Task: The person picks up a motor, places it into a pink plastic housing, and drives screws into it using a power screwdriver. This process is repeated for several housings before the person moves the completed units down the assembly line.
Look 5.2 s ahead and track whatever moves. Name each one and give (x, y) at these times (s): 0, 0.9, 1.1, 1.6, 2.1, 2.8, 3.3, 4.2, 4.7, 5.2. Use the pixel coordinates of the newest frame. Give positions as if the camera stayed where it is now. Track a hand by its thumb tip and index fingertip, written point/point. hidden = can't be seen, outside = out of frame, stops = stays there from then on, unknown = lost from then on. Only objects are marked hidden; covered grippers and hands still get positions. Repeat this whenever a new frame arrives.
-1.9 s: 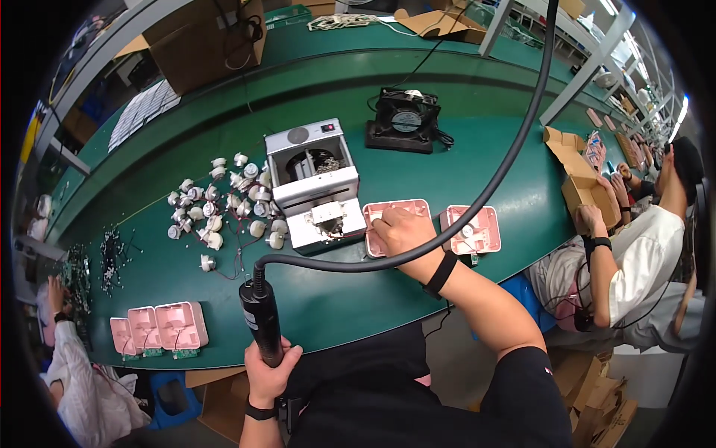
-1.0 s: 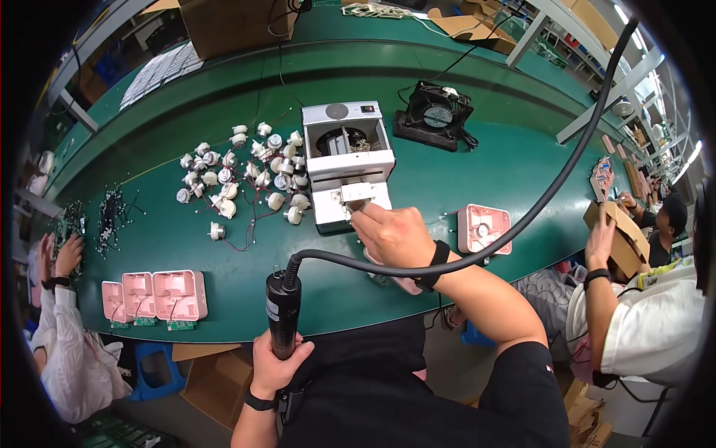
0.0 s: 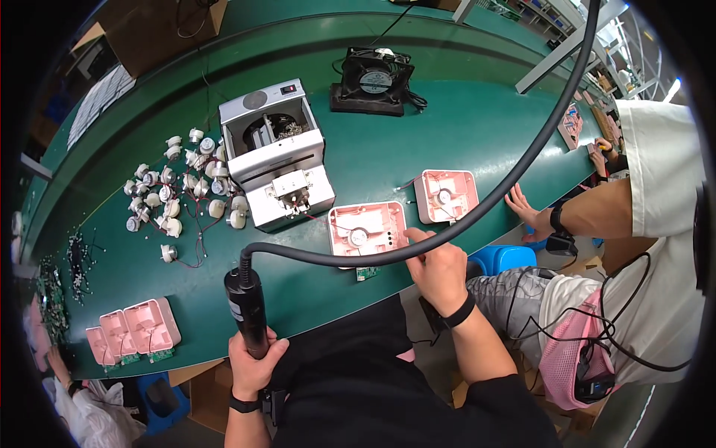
black power screwdriver: (248, 310) (335, 273) (334, 274) (338, 277) (340, 278) (338, 280) (333, 279) (266, 299) (239, 327) (257, 321)
pink plastic housing: (367, 233) (368, 232) (368, 233) (367, 232) (367, 231) (368, 230) (370, 232) (393, 208) (381, 212) (409, 215)
left hand: (279, 342)/(268, 339) (337, 318)/(328, 285) (338, 320)/(328, 286) (339, 322)/(328, 291) (341, 322)/(328, 294) (340, 323)/(327, 298) (338, 324)/(324, 303) (301, 338)/(286, 328) (284, 360)/(269, 352) (298, 357)/(283, 348)
right hand: (404, 248)/(410, 237) (377, 264)/(403, 239) (379, 265)/(403, 242) (393, 238)/(404, 235) (396, 234)/(404, 241) (386, 255)/(405, 238) (370, 272)/(391, 253) (384, 228)/(401, 218) (322, 225)/(330, 226) (368, 232)/(375, 224)

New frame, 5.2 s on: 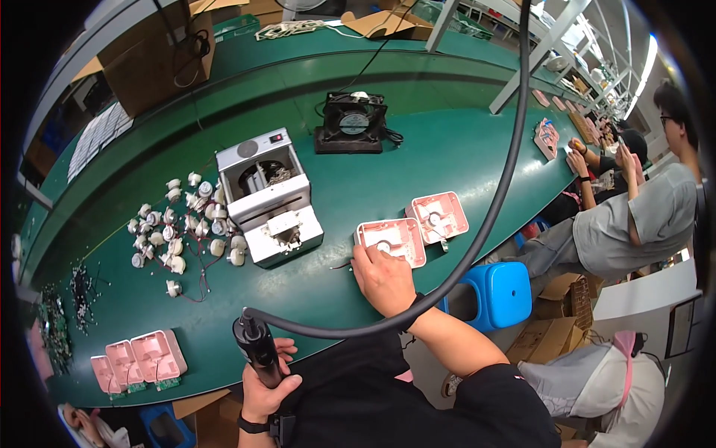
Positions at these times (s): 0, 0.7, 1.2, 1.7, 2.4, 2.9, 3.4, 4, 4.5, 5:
black power screwdriver: (258, 348) (267, 352) (265, 359) (304, 343) (275, 270) (286, 266) (305, 287) (321, 311) (297, 305) (380, 262)
pink plastic housing: (390, 244) (472, 193) (464, 173) stops
pink plastic housing: (437, 217) (437, 217) (511, 193) (500, 163) (487, 163) stops
pink plastic housing: (159, 355) (159, 355) (159, 355) (159, 355) (159, 355) (159, 355) (159, 355) (159, 355) (202, 337) (291, 291)
pink plastic housing: (124, 363) (124, 363) (124, 363) (124, 363) (124, 363) (124, 363) (124, 363) (124, 363) (158, 348) (227, 315)
pink plastic housing: (104, 373) (104, 373) (104, 373) (104, 373) (104, 373) (104, 373) (104, 373) (102, 377) (125, 367) (177, 342)
left hand: (299, 380)/(284, 373) (307, 383)/(290, 375) (307, 385)/(291, 352) (320, 375)/(307, 351) (301, 307)/(284, 286) (306, 303)/(283, 271) (314, 328)/(293, 303) (116, 368)/(106, 370) (144, 362)/(142, 362) (210, 333)/(203, 331)
right hand: (356, 264)/(362, 255) (450, 205)/(450, 196) (500, 187)/(507, 186) (495, 164)/(497, 165) (311, 251)/(318, 218) (314, 247)/(320, 231) (300, 300)/(303, 261) (311, 296)/(310, 268) (282, 299)/(289, 271) (365, 250)/(378, 226)

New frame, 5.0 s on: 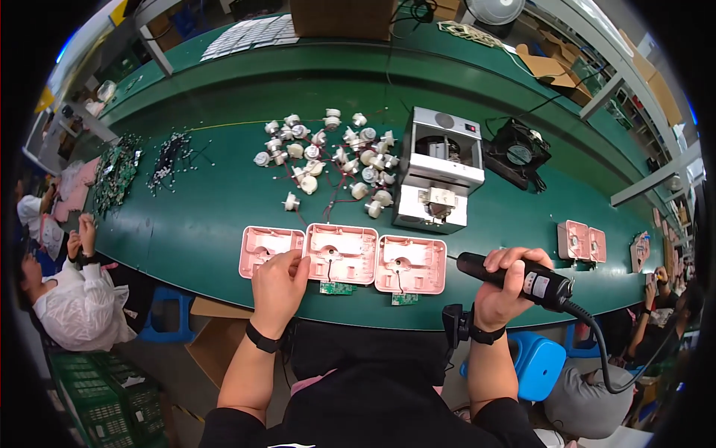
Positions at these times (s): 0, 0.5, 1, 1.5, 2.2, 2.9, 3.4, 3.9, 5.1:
black power screwdriver: (517, 279) (524, 260) (522, 245) (519, 245) (511, 242) (523, 175) (528, 212) (547, 271) (475, 261)
small white motor with wires: (383, 198) (383, 198) (371, 201) (357, 205) (344, 231) (362, 290) (395, 287) (412, 268) (409, 262)
left hand: (305, 261)/(298, 255) (322, 253)/(312, 241) (375, 213)/(369, 192) (352, 199)/(358, 194) (331, 223)/(347, 224) (379, 298)/(387, 283) (398, 299)/(401, 272) (408, 279)/(414, 260) (404, 269)/(414, 252)
right hand: (512, 263)/(528, 251) (512, 244)/(526, 235) (508, 228)/(524, 220) (498, 232)/(516, 223) (481, 234)/(500, 221) (514, 151)/(515, 150) (519, 185)/(518, 175) (540, 260)/(550, 236) (427, 262)/(452, 232)

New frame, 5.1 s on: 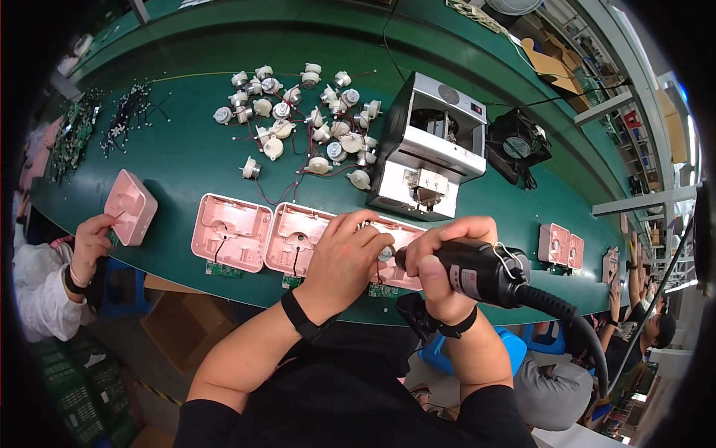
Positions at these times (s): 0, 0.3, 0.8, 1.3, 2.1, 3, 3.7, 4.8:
black power screwdriver: (470, 269) (473, 258) (528, 182) (469, 257) (441, 244) (547, 233) (562, 319) (546, 354)
pink plastic housing: (394, 253) (396, 254) (398, 254) (394, 254) (390, 253) (441, 266) stops
pink plastic housing: (232, 232) (232, 232) (232, 232) (232, 232) (232, 232) (232, 229) (282, 228) (282, 228)
small white motor with wires: (385, 253) (385, 253) (386, 257) hidden hidden (446, 275) stops
small white motor with wires: (251, 168) (251, 168) (251, 168) (251, 168) (251, 168) (251, 168) (251, 168) (272, 218)
left hand: (375, 257)/(389, 240) (378, 259)/(389, 241) (378, 260)/(386, 234) (379, 257)/(383, 208) (381, 255)/(383, 207) (275, 245)/(266, 229) (306, 238)/(303, 218) (275, 224)/(284, 203)
right hand: (412, 263)/(446, 230) (433, 248)/(462, 224) (523, 151)/(529, 139) (428, 243)/(456, 211) (396, 232)/(423, 210) (558, 209)/(555, 190) (582, 325)/(585, 286) (542, 370)/(552, 308)

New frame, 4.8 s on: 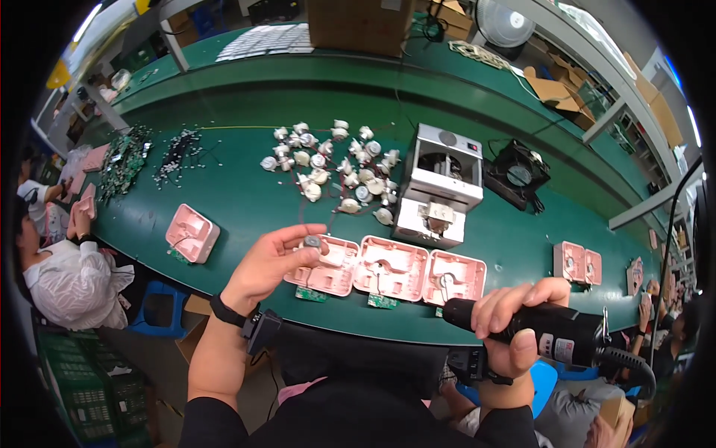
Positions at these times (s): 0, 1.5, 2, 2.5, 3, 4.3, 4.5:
black power screwdriver: (531, 328) (447, 260) (438, 251) (516, 204) (479, 249) (408, 236) (429, 246)
pink plastic housing: (392, 269) (389, 269) (389, 267) (393, 268) (388, 267) (377, 265) (379, 265)
small white motor with wires: (312, 243) (380, 267) (380, 265) (379, 267) (377, 265) (370, 266) (369, 266)
left hand: (315, 248)/(321, 233) (381, 278)/(387, 259) (380, 274)/(386, 257) (378, 276)/(388, 249) (377, 275)/(382, 245) (381, 273)/(379, 251) (378, 275)/(380, 245)
right hand: (524, 337)/(535, 292) (413, 251)/(435, 232) (406, 246)/(425, 229) (503, 178)/(511, 169) (461, 230)/(472, 212) (373, 233)/(387, 218) (395, 237)/(414, 219)

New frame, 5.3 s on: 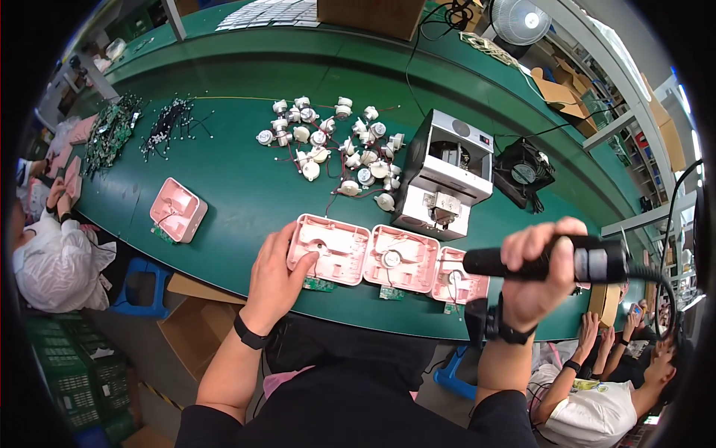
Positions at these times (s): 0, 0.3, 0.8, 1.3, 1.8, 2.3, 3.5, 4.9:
black power screwdriver: (548, 260) (555, 328) (558, 342) (545, 334) (539, 348) (539, 341) (517, 314) (420, 246)
pink plastic housing: (460, 277) (486, 282) (494, 291) stops
pink plastic housing: (402, 259) (433, 266) (445, 276) stops
pink plastic housing: (329, 249) (360, 253) (376, 259) stops
small white motor with wires: (455, 277) (468, 284) (488, 296) stops
small white motor with wires: (390, 259) (423, 265) (436, 274) (436, 274) (436, 274) (436, 274) (436, 274) hidden
small white motor with wires: (310, 169) (310, 169) (304, 156) (301, 229) (303, 212) (318, 259) (365, 260) (366, 257)
left hand: (312, 256)/(294, 224) (339, 258)/(322, 225) (310, 186)/(312, 162) (301, 232)/(299, 223) (294, 207)/(313, 199) (314, 255)/(330, 246) (366, 273)/(366, 254) (370, 266)/(373, 242)
right hand: (564, 239)/(560, 221) (579, 340)/(577, 295) (577, 354)/(573, 312) (563, 355)/(557, 301) (551, 379)/(555, 314) (547, 373)/(551, 308) (524, 325)/(526, 277) (378, 241)/(400, 221)

